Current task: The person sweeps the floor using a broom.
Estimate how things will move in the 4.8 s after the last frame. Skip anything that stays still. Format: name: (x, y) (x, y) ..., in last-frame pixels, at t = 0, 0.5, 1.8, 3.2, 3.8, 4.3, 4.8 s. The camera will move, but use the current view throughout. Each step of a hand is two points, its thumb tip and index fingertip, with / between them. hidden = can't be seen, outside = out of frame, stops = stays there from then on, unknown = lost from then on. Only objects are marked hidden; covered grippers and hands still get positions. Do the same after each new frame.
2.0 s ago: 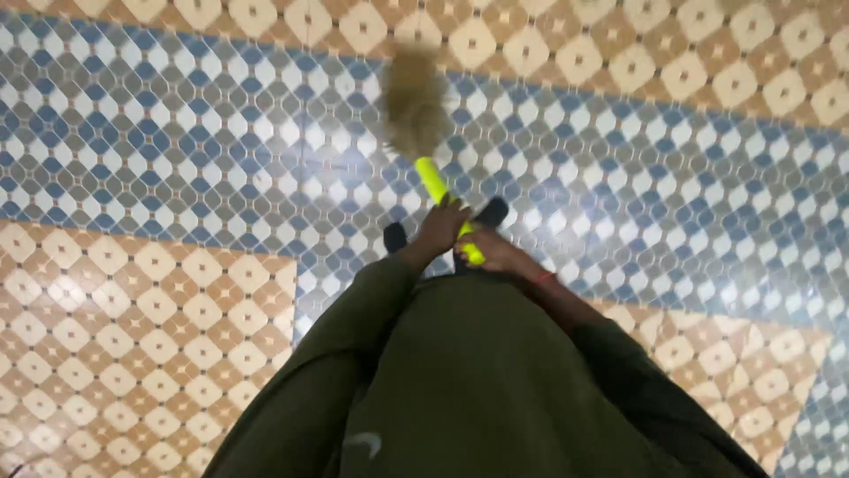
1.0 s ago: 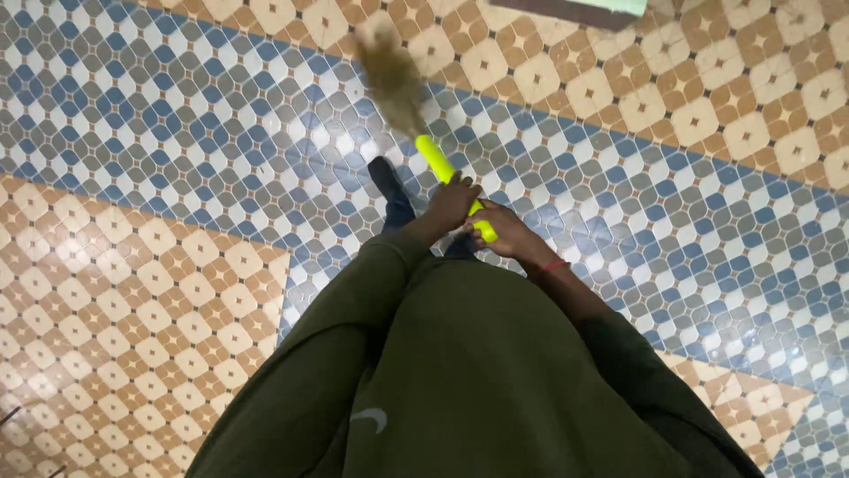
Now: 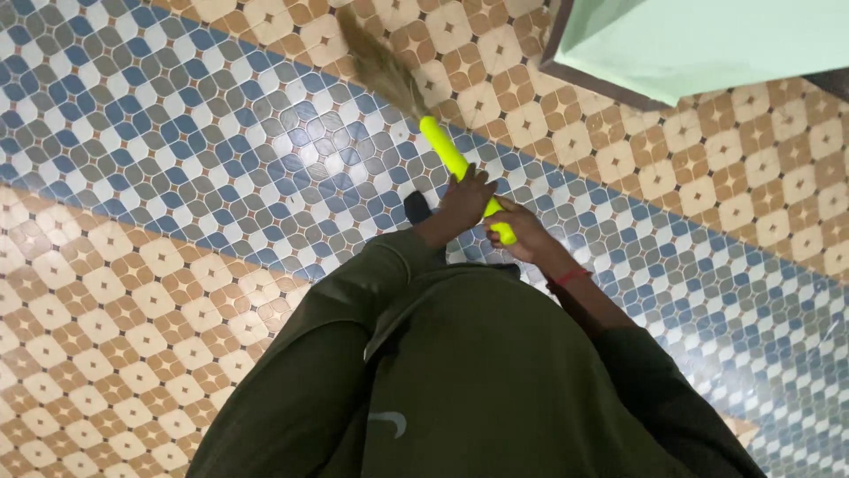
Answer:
grass broom with neon yellow handle: (427, 123) (509, 124) (433, 86) (433, 346) (367, 261) (447, 353) (382, 287)
left hand: (486, 203)/(492, 187) (530, 202)/(539, 194) (526, 145)/(524, 122) (485, 283)/(469, 277) (455, 234)/(442, 224) (489, 280)/(470, 282) (462, 254)/(440, 249)
right hand: (490, 221)/(483, 203) (522, 214)/(519, 214) (541, 161)/(530, 155) (498, 287)/(490, 286) (473, 251)/(463, 245) (492, 296)/(484, 293) (464, 265)/(458, 262)

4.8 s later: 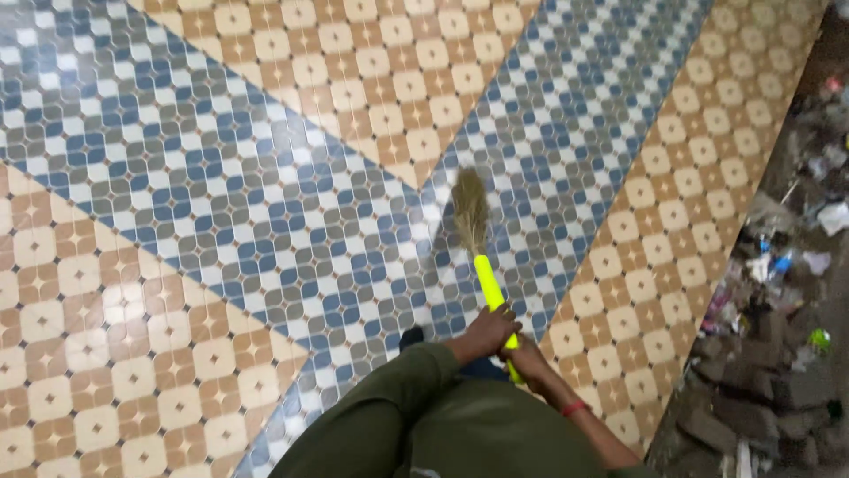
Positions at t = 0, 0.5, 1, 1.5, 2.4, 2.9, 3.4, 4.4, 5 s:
grass broom with neon yellow handle: (483, 267) (386, 311) (508, 213) (415, 248) (414, 210) (392, 254) (444, 194) (483, 187) (371, 261)
left hand: (505, 350)/(516, 330) (469, 337)/(464, 319) (544, 278)/(550, 260) (489, 276)/(480, 266) (476, 270)/(472, 251) (467, 279)/(463, 271) (480, 266)/(483, 243) (497, 253)/(509, 236) (444, 275)/(444, 262)
right hand: (500, 351)/(499, 345) (468, 344)/(460, 337) (535, 275)/(532, 271) (477, 281)/(472, 281) (463, 267)/(459, 265) (448, 285)/(445, 283) (468, 262)/(466, 256) (486, 253)/(490, 247) (433, 279)/(430, 280)

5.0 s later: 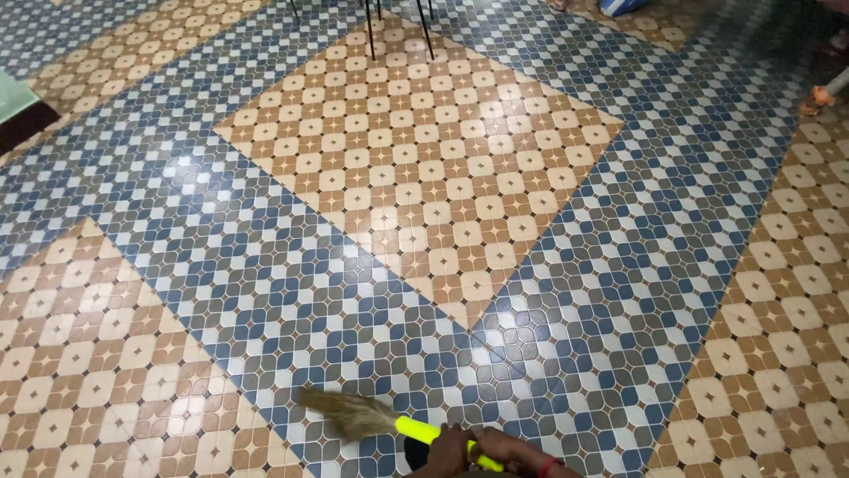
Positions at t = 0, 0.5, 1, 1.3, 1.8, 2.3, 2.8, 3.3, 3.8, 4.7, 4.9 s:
grass broom with neon yellow handle: (401, 425) (499, 355) (391, 408) (424, 399) (459, 355) (377, 432) (472, 340) (352, 411) (426, 294) (346, 312) (365, 263)
left hand: (475, 453)/(477, 437) (529, 438)/(535, 415) (461, 450)/(462, 435) (489, 452)/(490, 438) (492, 450)/(501, 422) (449, 467)/(448, 454) (500, 430)/(505, 405) (425, 436)/(421, 418) (473, 334)/(473, 321) (410, 334)/(403, 317) (404, 304)/(408, 289)
right hand: (462, 458)/(460, 456) (520, 431)/(520, 427) (461, 452)/(464, 454) (484, 455)/(485, 459) (488, 451)/(486, 442) (447, 471)/(449, 474) (493, 427)/(494, 422) (426, 437)/(427, 435) (464, 336)/(463, 328) (398, 325)/(394, 322) (392, 299)/(394, 297)

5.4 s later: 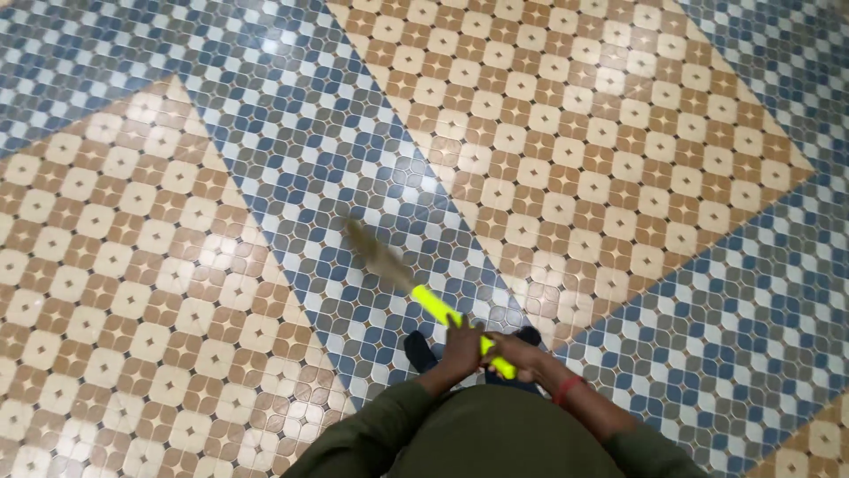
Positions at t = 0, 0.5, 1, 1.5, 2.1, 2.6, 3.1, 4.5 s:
grass broom with neon yellow handle: (419, 292) (500, 260) (606, 212) (493, 292) (537, 267) (394, 358) (483, 287) (502, 183)
left hand: (487, 356)/(484, 330) (553, 310)/(554, 293) (632, 282)/(642, 262) (556, 314)/(546, 296) (570, 330)/(578, 319) (465, 374)/(462, 365) (514, 359)/(523, 340) (520, 252)/(529, 240)
right hand: (485, 356)/(481, 334) (557, 303)/(553, 300) (637, 290)/(631, 273) (553, 311)/(543, 308) (570, 346)/(566, 331) (471, 379)/(473, 387) (508, 368)/(509, 367) (516, 257)/(515, 255)

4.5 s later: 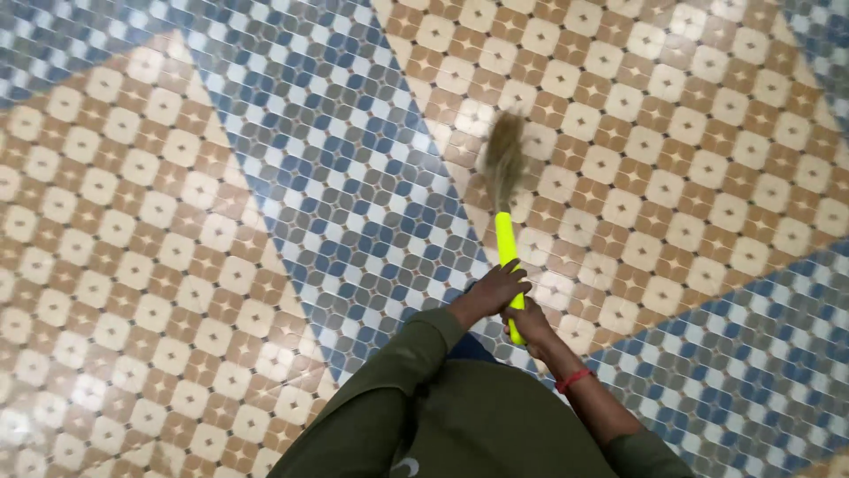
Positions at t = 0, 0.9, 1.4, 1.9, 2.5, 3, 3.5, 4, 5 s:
grass broom with neon yellow handle: (504, 222) (448, 212) (298, 241) (411, 202) (313, 219) (460, 134) (407, 86) (467, 83) (401, 37)
left hand: (513, 301)/(525, 290) (477, 293)/(488, 281) (370, 295)/(371, 272) (435, 281)/(448, 271) (378, 267)/(378, 249) (483, 216)/(495, 204) (436, 170)/(445, 155) (477, 163)/(490, 156) (439, 112)/(447, 100)
right hand: (505, 312)/(505, 308) (462, 304)/(465, 296) (361, 292)/(361, 289) (417, 286)/(421, 283) (376, 266)/(378, 267) (477, 207)/(478, 205) (429, 170)/(431, 169) (466, 152)/(468, 152) (424, 97)/(424, 102)

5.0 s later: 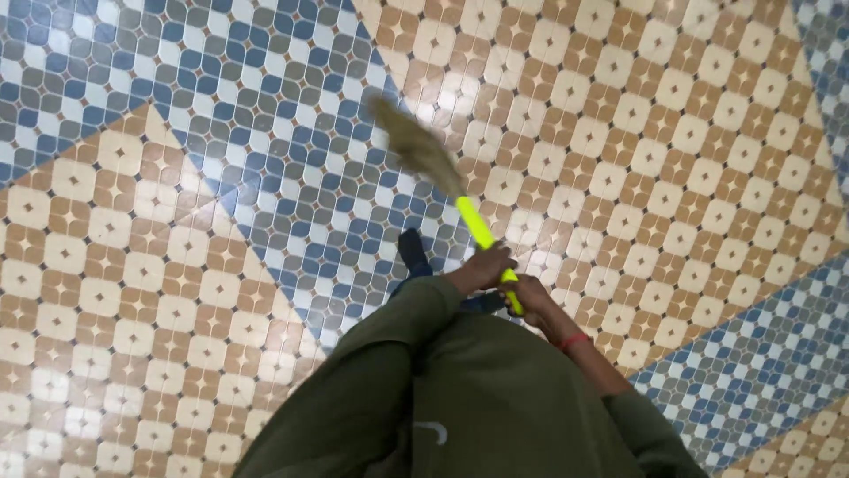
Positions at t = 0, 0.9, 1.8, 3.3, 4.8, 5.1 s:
grass broom with neon yellow handle: (462, 200) (419, 188) (484, 72) outside outside outside
left hand: (510, 283)/(514, 267) (479, 244)/(471, 215) (499, 156)/(505, 126) (516, 50)/(513, 21) outside outside
right hand: (501, 284)/(501, 286) (482, 249)/(485, 256) (517, 153)/(515, 157) (517, 25)/(514, 30) outside outside

